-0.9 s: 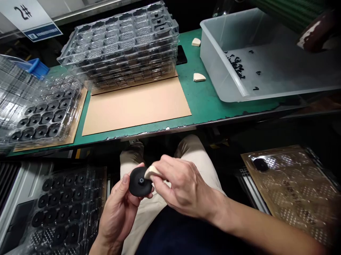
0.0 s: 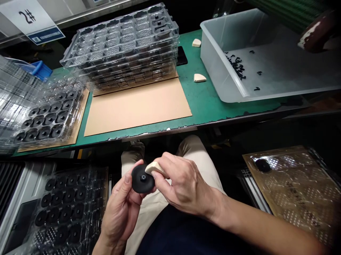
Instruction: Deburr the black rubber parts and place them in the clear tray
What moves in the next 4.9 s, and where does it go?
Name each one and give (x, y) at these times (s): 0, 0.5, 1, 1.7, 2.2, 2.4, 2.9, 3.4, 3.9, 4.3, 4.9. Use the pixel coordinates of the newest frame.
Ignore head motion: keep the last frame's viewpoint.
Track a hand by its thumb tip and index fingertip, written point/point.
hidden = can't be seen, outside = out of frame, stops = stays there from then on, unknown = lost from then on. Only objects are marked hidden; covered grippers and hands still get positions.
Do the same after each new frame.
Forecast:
black oval rubber part: (143, 179) (143, 183) (145, 196) (147, 190) (141, 170) (134, 172) (143, 186) (147, 201) (141, 167) (140, 176) (157, 187)
cream wedge-shaped deburring block: (154, 168) (155, 172) (146, 191) (149, 180) (150, 171) (149, 174) (149, 173) (144, 193) (146, 172) (154, 167) (154, 162)
left hand: (131, 173)/(139, 163) (132, 177)/(142, 169) (141, 177)/(153, 185) (139, 177)/(150, 179) (143, 181)/(133, 161) (136, 182)/(122, 161) (131, 181)/(140, 170) (142, 179)/(152, 186) (144, 182)/(133, 162) (134, 182)/(130, 162) (145, 185)/(152, 169)
right hand: (156, 175)/(159, 179) (156, 177)/(159, 180) (150, 193)/(144, 187) (155, 181)/(149, 179) (149, 172)/(157, 181) (148, 176)/(157, 183) (150, 176)/(149, 175) (149, 190)/(141, 190) (148, 175)/(156, 182) (154, 168)/(161, 175) (155, 165)/(148, 164)

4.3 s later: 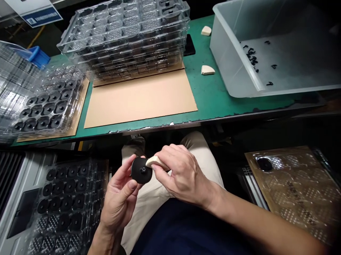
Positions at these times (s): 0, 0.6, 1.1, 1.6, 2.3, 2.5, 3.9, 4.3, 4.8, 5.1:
black oval rubber part: (141, 171) (160, 181) (169, 157) (207, 160) (288, 166) (280, 165) (278, 165) (279, 165) stops
cream wedge-shaped deburring block: (156, 162) (157, 157) (184, 163) (217, 168) hidden hidden hidden hidden hidden (265, 175)
left hand: (136, 176)/(132, 156) (147, 180)/(154, 164) (167, 162)/(156, 145) (194, 153)/(185, 146) (218, 168)/(206, 162) (208, 164)/(198, 160) (203, 162)/(196, 159) (204, 161)/(196, 159) stops
right hand: (157, 163)/(164, 171) (159, 160)/(151, 158) (186, 160)/(180, 165) (222, 163)/(207, 164) (291, 164)/(293, 164) (283, 162)/(285, 163) (277, 167)/(284, 168) (276, 168)/(282, 169) (263, 168)/(267, 169) (261, 162)/(260, 166)

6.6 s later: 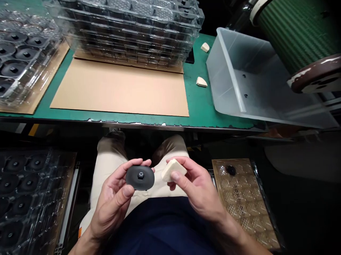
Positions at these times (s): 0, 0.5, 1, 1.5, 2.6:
black oval rubber part: (140, 178) (145, 183) (145, 181) (143, 181) (145, 178)
cream wedge-shaped deburring block: (173, 170) (168, 176) (169, 176) (167, 178) (176, 194)
left hand: (132, 182)/(139, 161) (144, 191)/(143, 164) (143, 189)/(141, 163) stops
right hand: (172, 172)/(167, 162) (170, 185)/(163, 173) (170, 185)/(163, 174) (168, 184)/(161, 176) (169, 169)/(165, 184)

